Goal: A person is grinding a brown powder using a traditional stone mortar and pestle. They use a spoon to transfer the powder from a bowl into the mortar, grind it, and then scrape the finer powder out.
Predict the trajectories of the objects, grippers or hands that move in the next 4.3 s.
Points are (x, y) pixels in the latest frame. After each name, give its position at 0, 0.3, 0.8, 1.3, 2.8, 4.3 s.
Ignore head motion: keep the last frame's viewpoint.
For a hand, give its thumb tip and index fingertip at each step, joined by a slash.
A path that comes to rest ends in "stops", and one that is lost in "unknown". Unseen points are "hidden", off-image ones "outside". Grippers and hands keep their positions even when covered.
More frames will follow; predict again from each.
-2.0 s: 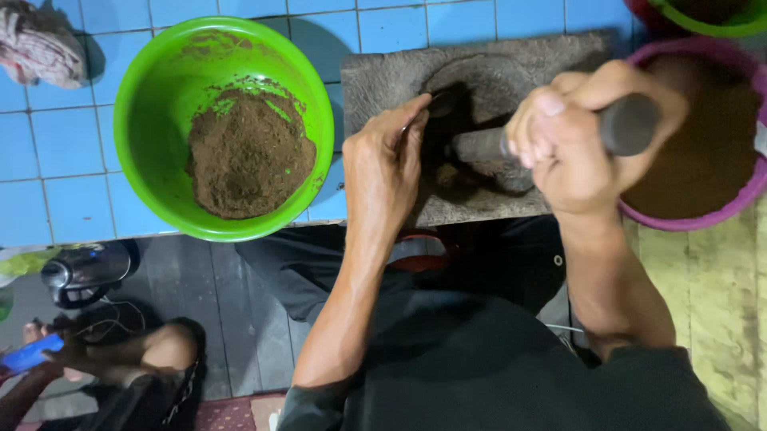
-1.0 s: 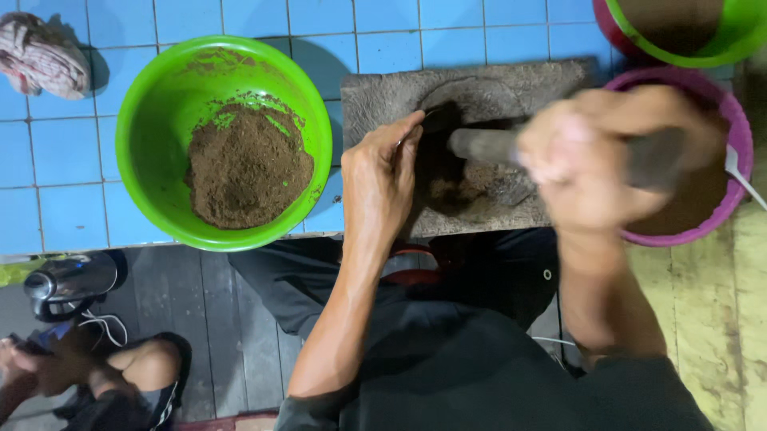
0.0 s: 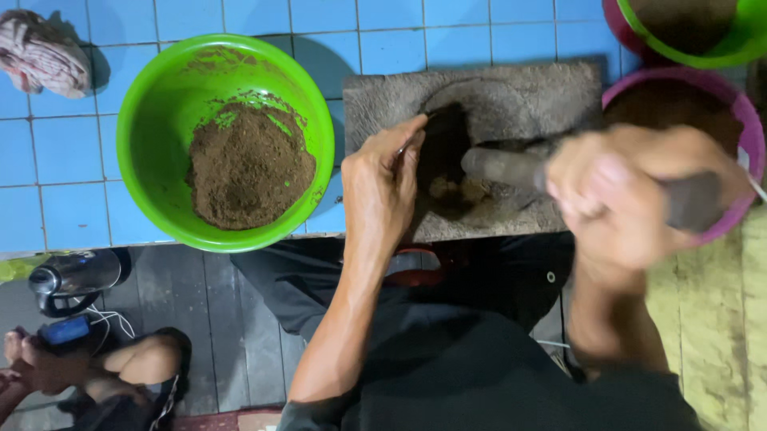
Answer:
long dark pestle: (554, 176) (519, 191) (558, 187) (534, 184) (619, 228) (618, 222)
metal spoon: (415, 134) (416, 130) (416, 132) (418, 131) (501, 149) (431, 160)
left hand: (413, 141)/(425, 122) (414, 141)/(426, 122) (414, 140)/(425, 123) (413, 142)/(427, 123) (456, 169)/(490, 160) (434, 160)/(444, 143)
right hand: (603, 159)/(594, 211) (557, 166)/(546, 211) (598, 199)/(620, 215) (566, 151)/(563, 201) (632, 280)/(692, 300) (620, 269)/(694, 291)

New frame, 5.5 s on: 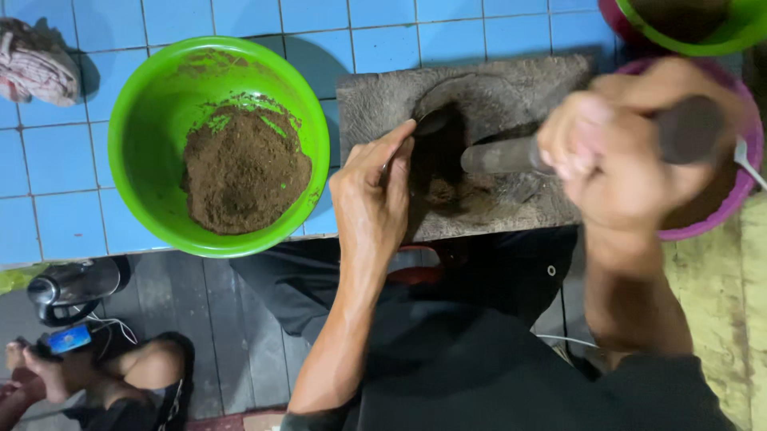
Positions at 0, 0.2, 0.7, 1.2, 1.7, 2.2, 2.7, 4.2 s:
long dark pestle: (551, 148) (520, 156) (519, 153) (551, 171) (630, 216) (645, 226) (638, 234) (621, 197)
metal spoon: (413, 133) (413, 134) (412, 128) (409, 133) (462, 112) (502, 162) (479, 133) (424, 142)
left hand: (403, 150)/(413, 127) (402, 152)/(414, 128) (404, 146)/(414, 123) (405, 146)/(413, 125) (459, 119)/(470, 99) (490, 171)/(510, 152) (461, 135)/(488, 115) (423, 149)/(433, 122)
right hand: (599, 108)/(597, 134) (529, 117)/(535, 149) (540, 114)/(550, 140) (567, 165)/(605, 195) (636, 286)/(724, 271) (660, 237)/(682, 314) (682, 277)/(721, 314) (639, 213)/(687, 259)

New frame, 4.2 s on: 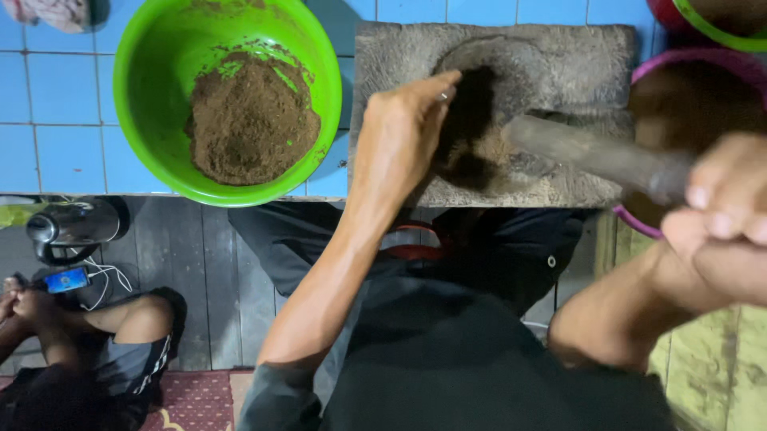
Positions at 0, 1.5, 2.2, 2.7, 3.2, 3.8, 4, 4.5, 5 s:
long dark pestle: (647, 171) (584, 105) (550, 119) (590, 125) (645, 202) (640, 209) (641, 207) (638, 200) (632, 202)
metal spoon: (445, 96) (435, 76) (435, 71) (430, 71) (501, 64) (514, 135) (485, 103) (518, 101) (496, 184)
left hand: (443, 104)/(458, 74) (436, 80)/(448, 63) (435, 75)/(445, 58) (435, 75)/(446, 57) (482, 76)/(476, 105) (482, 139)/(501, 140) (465, 103)/(476, 107) (508, 98)/(495, 132) (490, 181)/(515, 158)
right hand: (664, 190)/(708, 240) (655, 56)/(638, 120) (601, 88)/(590, 132) (684, 109)/(644, 156) (628, 234)/(723, 275) (744, 262)/(724, 294) (762, 291)/(712, 292) outside/(715, 283) (754, 269)/(711, 288)

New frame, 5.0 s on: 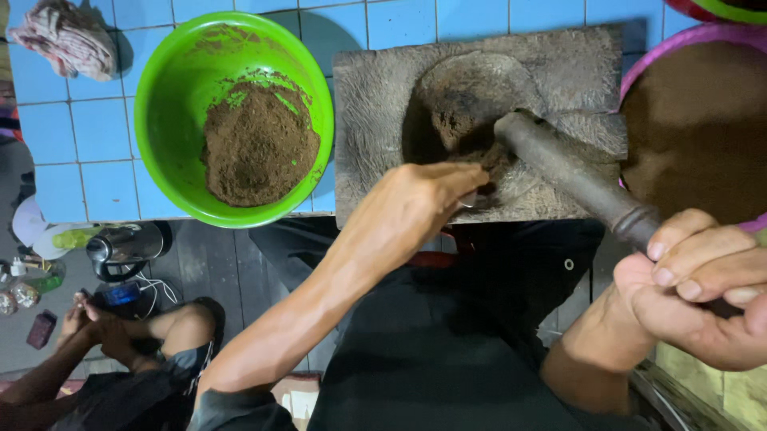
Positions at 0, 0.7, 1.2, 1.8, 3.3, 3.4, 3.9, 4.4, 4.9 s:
long dark pestle: (618, 211) (526, 159) (521, 142) (494, 128) (555, 207) (592, 218) (611, 232) (623, 233) (624, 211)
metal spoon: (467, 201) (412, 121) (403, 118) (397, 114) (412, 132) (432, 129) (439, 172) (454, 161) (426, 114)
left hand: (461, 199)/(485, 174) (413, 125)/(425, 103) (405, 120)/(417, 99) (401, 114)/(411, 94) (415, 128)/(426, 103) (422, 135)/(442, 110) (428, 176)/(437, 183) (437, 155)/(465, 147) (423, 125)/(434, 108)
right hand: (749, 281)/(708, 301) (584, 135)/(578, 169) (583, 125)/(549, 169) (645, 181)/(513, 142) (619, 216)/(632, 231) (717, 273)/(650, 290) (624, 315)/(701, 330) (728, 303)/(705, 322) (704, 254)/(753, 272)

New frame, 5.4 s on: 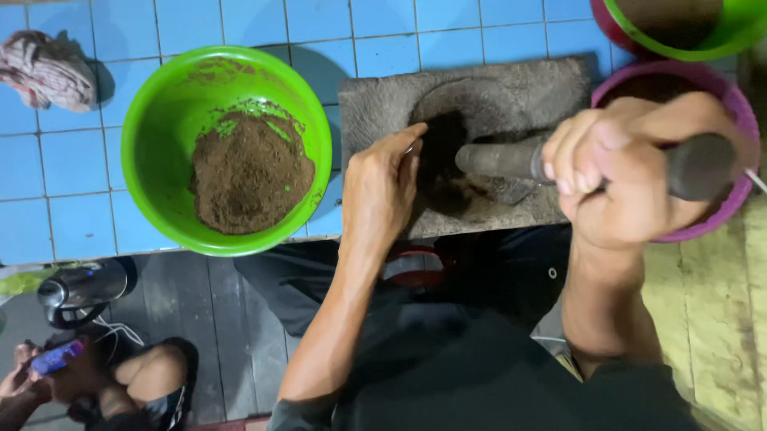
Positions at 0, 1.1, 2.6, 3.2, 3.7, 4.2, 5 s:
long dark pestle: (551, 162) (517, 145) (512, 159) (525, 164) (501, 180) (528, 167) (516, 151)
metal spoon: (413, 145) (408, 139) (405, 134) stops
left hand: (412, 149)/(426, 130) (408, 142)/(418, 122) stops
right hand: (607, 130)/(607, 155) (532, 99)/(542, 151) (541, 123)/(544, 149) (578, 141)/(584, 167) (512, 154)/(506, 193) (574, 132)/(559, 178) (626, 139)/(552, 177)

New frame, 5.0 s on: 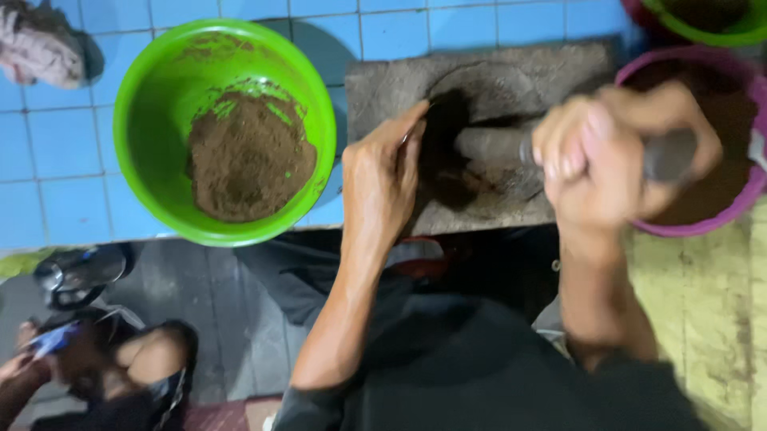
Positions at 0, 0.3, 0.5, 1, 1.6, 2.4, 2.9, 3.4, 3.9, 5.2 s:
long dark pestle: (542, 147) (532, 163) (569, 182) (644, 232) (629, 236) (634, 231) (641, 234) (638, 227) (639, 228) (554, 136)
metal spoon: (415, 126) (413, 124) (419, 121) (520, 117) (494, 209) (466, 204) (491, 137) (461, 145) (477, 134) (419, 114)
left hand: (416, 131)/(428, 108) (413, 128)/(427, 104) (414, 130)/(429, 103) (510, 115)/(522, 107) (484, 212)/(515, 183) (450, 206)/(478, 184) (491, 131)/(496, 128) (455, 153)/(477, 131) (480, 143)/(490, 127) (424, 117)/(435, 98)
right hand: (672, 139)/(579, 175) (565, 123)/(557, 192) (631, 163)/(648, 186) (649, 296)/(727, 309) (676, 267)/(711, 328) (754, 363)/(699, 311) (691, 293)/(725, 317) outside/(728, 308) outside/(734, 308) (574, 91)/(594, 98)

